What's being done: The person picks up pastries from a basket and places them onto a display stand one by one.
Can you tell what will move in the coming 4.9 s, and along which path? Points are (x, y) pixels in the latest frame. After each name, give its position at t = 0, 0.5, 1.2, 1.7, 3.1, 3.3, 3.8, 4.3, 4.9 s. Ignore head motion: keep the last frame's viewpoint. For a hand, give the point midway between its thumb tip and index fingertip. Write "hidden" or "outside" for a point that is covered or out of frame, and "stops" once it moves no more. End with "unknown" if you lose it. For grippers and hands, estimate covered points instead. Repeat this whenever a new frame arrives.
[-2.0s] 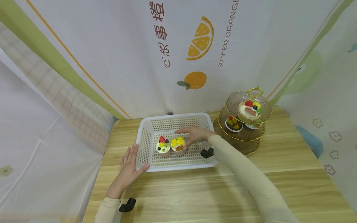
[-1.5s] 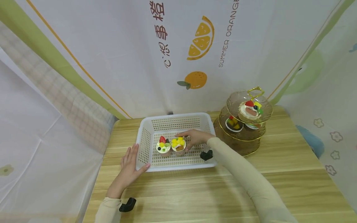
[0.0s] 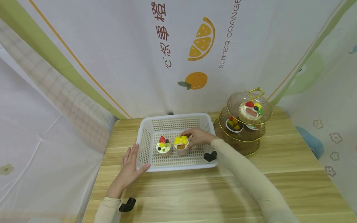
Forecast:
cupcake with yellow mango topping: (181, 144) (181, 135) (193, 132) (222, 136) (233, 150) (233, 149) (232, 147) (233, 146) (235, 144)
right hand: (180, 143) (181, 133) (193, 132) (223, 136) (235, 151) (235, 150) (234, 147) (236, 145) (236, 144)

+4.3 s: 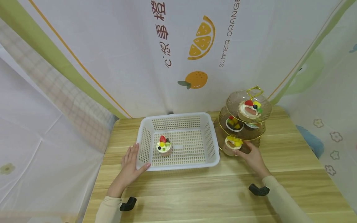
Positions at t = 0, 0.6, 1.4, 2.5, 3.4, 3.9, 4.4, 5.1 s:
right hand: (236, 145) (236, 143) (234, 142) (241, 149) (189, 136) (166, 139) (161, 144) (161, 146)

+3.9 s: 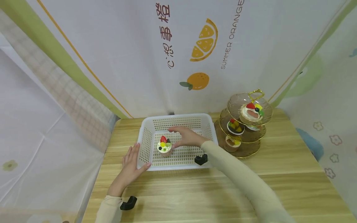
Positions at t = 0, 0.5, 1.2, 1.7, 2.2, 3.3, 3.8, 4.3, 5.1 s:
cupcake with strawberry and mixed fruit topping: (164, 146) (164, 146) (165, 146) (165, 144) (171, 128) (253, 155) (255, 151) (253, 147) (252, 146)
right hand: (167, 139) (161, 145) (162, 146) (163, 143) (169, 129) (255, 155) (257, 151) (255, 146) (252, 144)

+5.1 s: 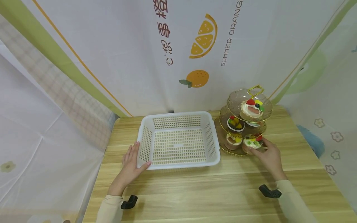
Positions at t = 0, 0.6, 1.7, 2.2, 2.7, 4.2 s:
cupcake with strawberry and mixed fruit topping: (252, 144) (256, 141) (254, 136) (253, 135) stops

